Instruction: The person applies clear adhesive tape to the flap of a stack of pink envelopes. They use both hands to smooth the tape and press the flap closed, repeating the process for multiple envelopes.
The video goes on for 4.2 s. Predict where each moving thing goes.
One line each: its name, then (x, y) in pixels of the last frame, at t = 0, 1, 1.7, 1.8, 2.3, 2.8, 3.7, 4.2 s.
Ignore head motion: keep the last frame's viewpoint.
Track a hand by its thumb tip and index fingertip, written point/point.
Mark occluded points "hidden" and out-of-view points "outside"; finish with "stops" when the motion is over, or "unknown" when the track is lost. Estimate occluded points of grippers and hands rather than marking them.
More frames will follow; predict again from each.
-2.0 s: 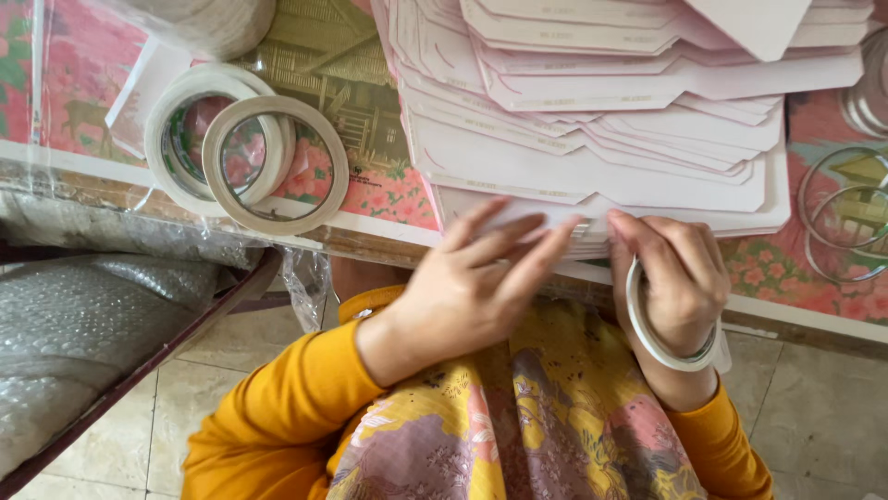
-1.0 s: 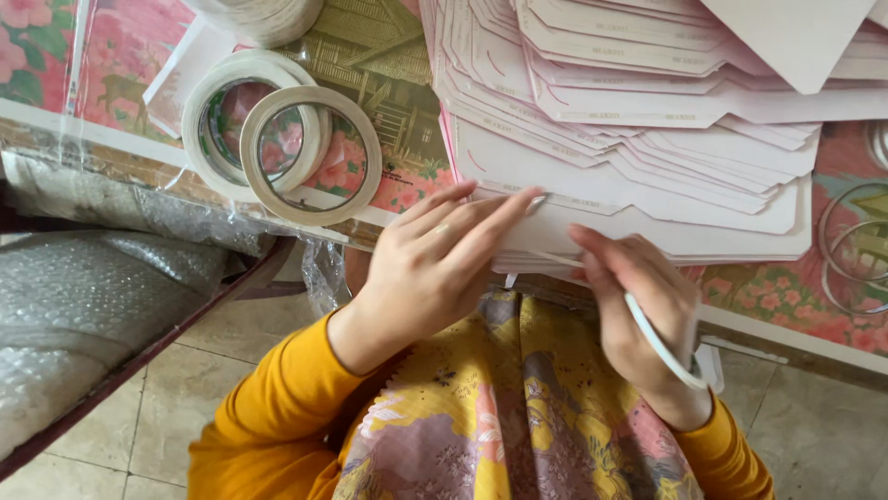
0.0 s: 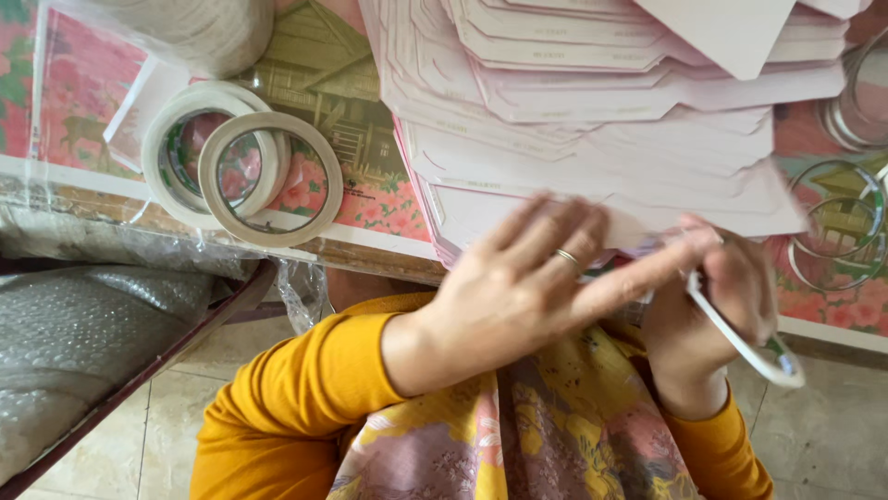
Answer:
thin white tape roll: (745, 331) (574, 311) (706, 310) (736, 300) (692, 287) (564, 306) (721, 299) (702, 295)
pale pink envelope: (613, 208) (571, 195) hidden hidden hidden hidden hidden hidden
pale pink envelope: hidden (583, 227) (588, 219) (583, 190) (570, 183) (545, 196) hidden hidden
pale pink envelope: hidden hidden hidden hidden hidden (555, 224) (592, 215) (581, 183)
left hand: (620, 270)/(685, 259) (423, 293)/(460, 261) (613, 328)/(664, 301) (583, 318)/(637, 306) (564, 277)/(551, 198) (389, 273)/(413, 240) (574, 300)/(628, 279) (582, 278)/(572, 196)
right hand: (707, 227)/(687, 240) (502, 241)/(479, 215) (612, 231)/(603, 222) (617, 232)/(633, 199) (599, 243)/(600, 200) (494, 240)/(480, 218) (627, 249)/(618, 223) (620, 219)/(613, 199)

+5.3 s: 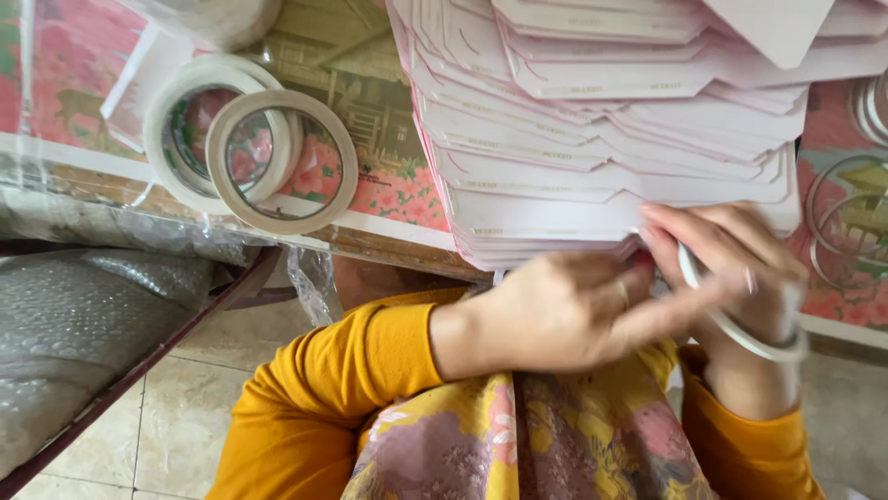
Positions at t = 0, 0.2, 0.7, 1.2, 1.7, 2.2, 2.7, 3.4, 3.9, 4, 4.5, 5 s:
thin white tape roll: (741, 306) (741, 288) (717, 324) (602, 298) (729, 286) (732, 260) (697, 375) (710, 299) (754, 290) (736, 278) (683, 344) (657, 294)
pale pink envelope: (624, 215) (617, 207) (607, 181) (610, 180) (610, 180) hidden hidden hidden hidden hidden hidden hidden
pale pink envelope: hidden hidden hidden (606, 212) (625, 212) (617, 170) (620, 179) (616, 184) hidden hidden hidden hidden
pale pink envelope: hidden hidden hidden hidden hidden hidden hidden (621, 213) (622, 204) (619, 192) (604, 177) (601, 167)
left hand: (657, 293)/(725, 287) (574, 270)/(632, 248) (594, 278)/(610, 194) (449, 259)/(474, 232) (615, 270)/(663, 230) (574, 290)/(635, 262) (593, 267)/(624, 207) (450, 248)/(481, 216) (583, 280)/(656, 258) (578, 292)/(642, 270) (570, 252)/(597, 201) (447, 252)/(474, 223)
right hand: (653, 215)/(647, 212) (656, 212)/(639, 194) (625, 241)/(629, 229) (522, 219)/(505, 197) (661, 218)/(649, 203) (648, 165)/(625, 161) (607, 291)/(592, 282) (639, 210)/(645, 196) (653, 227)/(646, 208) (636, 210)/(624, 191) (585, 287)/(575, 271) (583, 219)/(583, 198)

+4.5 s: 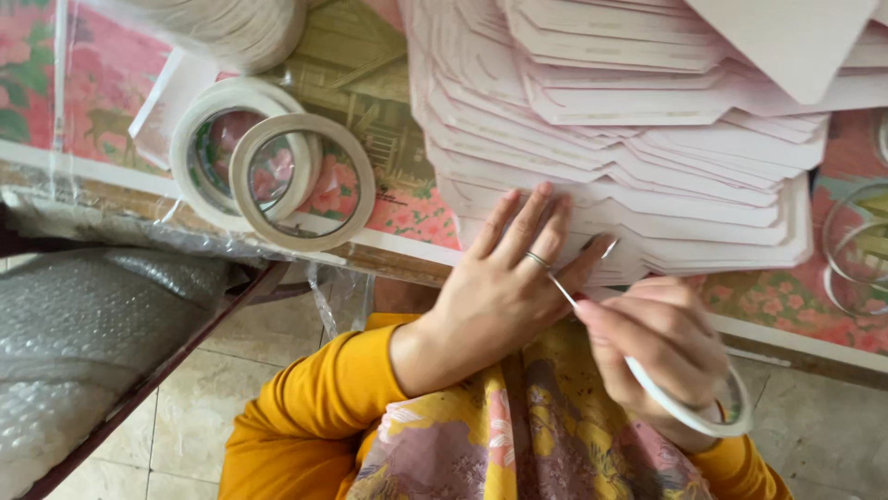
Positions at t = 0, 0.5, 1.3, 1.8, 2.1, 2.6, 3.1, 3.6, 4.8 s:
thin white tape roll: (690, 386) (665, 334) (734, 294) (686, 357) (621, 321) (711, 335) (746, 284) (662, 321) (741, 298)
pale pink envelope: hidden (621, 239) (625, 203) (611, 225) (609, 215) hidden hidden hidden hidden
pale pink envelope: hidden hidden hidden hidden (619, 245) (632, 245) (627, 198) (617, 205) hidden
pale pink envelope: hidden hidden hidden hidden hidden hidden hidden (626, 240) (628, 205)
left hand: (582, 284)/(610, 238) (463, 283)/(490, 256) (603, 322)/(655, 295) (499, 271)/(546, 233) (475, 290)/(491, 268) (633, 303)/(675, 265) (599, 304)/(646, 271) (465, 270)/(493, 233) (588, 316)/(635, 289)
right hand: (596, 323)/(586, 308) (596, 254)/(597, 235) (652, 213)/(630, 202) (600, 289)/(589, 272) (538, 257)/(525, 228) (640, 250)/(638, 238) (651, 203)/(638, 192) (578, 266)/(565, 248) (661, 195)/(641, 201)

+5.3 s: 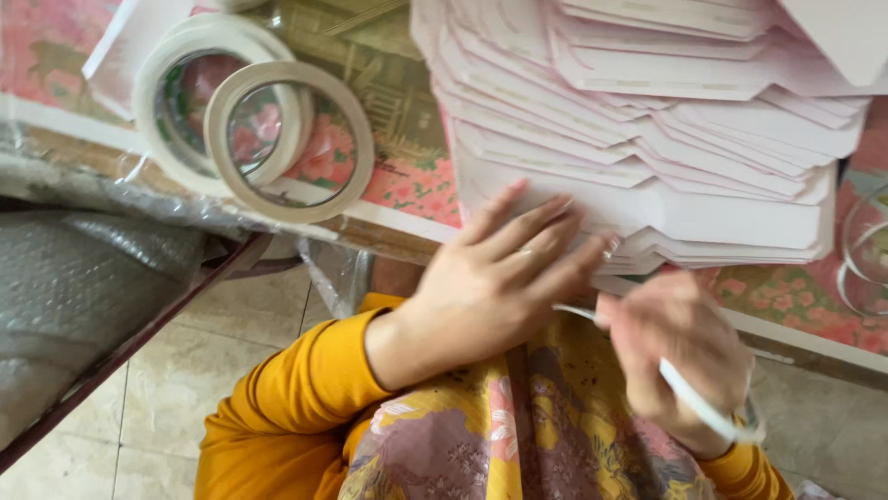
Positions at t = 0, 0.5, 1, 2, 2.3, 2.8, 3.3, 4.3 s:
thin white tape roll: (709, 397) (674, 346) (789, 362) (684, 337) (648, 327) (780, 339) (768, 281) (718, 332)
pale pink envelope: hidden (648, 242) (665, 225) (637, 198) (637, 198) hidden hidden hidden
pale pink envelope: hidden hidden hidden (645, 241) (645, 241) (664, 241) (643, 192) (641, 194)
left hand: (561, 275)/(607, 239) (465, 275)/(503, 247) (683, 343)/(775, 382) (464, 259)/(490, 227) (461, 271)/(499, 244) (666, 302)/(732, 275) (609, 298)/(677, 278) (467, 262)/(491, 238)
right hand: (623, 323)/(607, 309) (604, 257)/(604, 232) (673, 272)/(685, 237) (594, 262)/(586, 238) (570, 245)/(557, 223) (683, 269)/(670, 241) (678, 179)/(658, 168) (646, 239)/(664, 217)

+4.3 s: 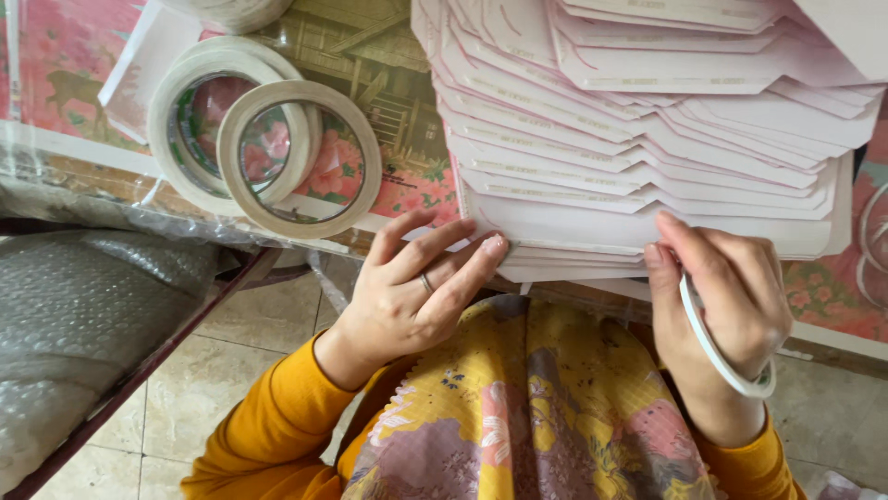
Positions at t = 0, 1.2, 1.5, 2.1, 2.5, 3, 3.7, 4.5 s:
thin white tape roll: (727, 333) (720, 388) (668, 309) (726, 332) (758, 311) (739, 371) (743, 335) (751, 269)
pale pink envelope: (649, 231) (642, 189) (645, 185) (645, 185) hidden hidden hidden hidden
pale pink envelope: hidden hidden (649, 229) (649, 229) (654, 227) (642, 193) (642, 193) hidden
pale pink envelope: hidden hidden hidden hidden hidden hidden (649, 236) (646, 177)
left hand: (473, 271)/(497, 247) (611, 266)/(649, 217) (446, 288)/(475, 256) (576, 298)/(623, 251) (607, 311)/(671, 291) (631, 297)/(645, 207) (461, 275)/(480, 252) (622, 308)/(679, 284)
right hand: (652, 240)/(669, 219) (618, 316)/(607, 305) (576, 245)/(557, 226) (657, 237)/(645, 232) (677, 228)/(643, 217) (640, 286)/(634, 268) (679, 242)/(675, 221) (651, 176)/(640, 164)

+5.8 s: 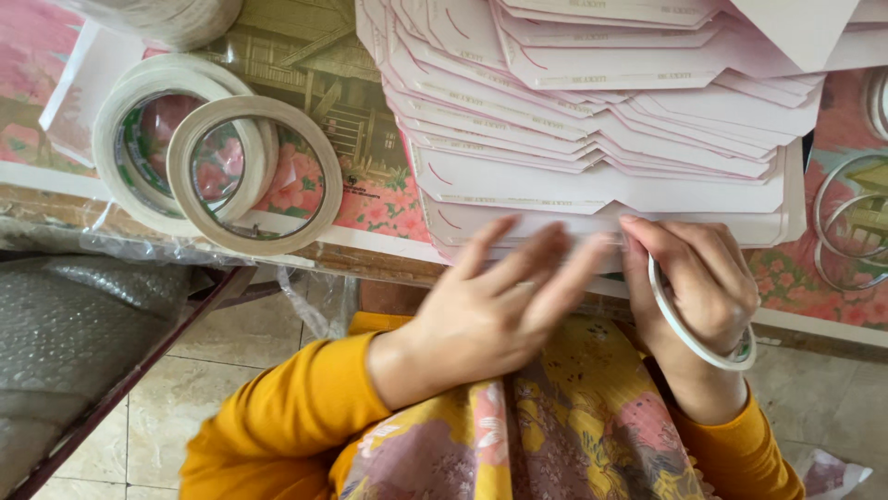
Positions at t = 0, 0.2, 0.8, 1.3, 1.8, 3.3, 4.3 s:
thin white tape roll: (702, 310) (766, 327) (738, 295) (614, 306) (706, 314) (612, 327) (718, 281)
pale pink envelope: (610, 225) (622, 225) (608, 187) (606, 183) (606, 183) hidden hidden
pale pink envelope: hidden hidden hidden hidden hidden (612, 242) (609, 201)
left hand: (550, 295)/(600, 248) (643, 335)/(726, 367) (608, 285)/(594, 197) (416, 306)/(444, 271) (529, 302)/(561, 255) (431, 294)/(463, 262) (564, 302)/(621, 263)
right hand: (632, 229)/(627, 223) (653, 243)/(670, 223) (651, 242)/(652, 200) (531, 245)/(511, 226) (626, 234)/(624, 231) (528, 256)/(510, 228) (618, 209)/(606, 177)

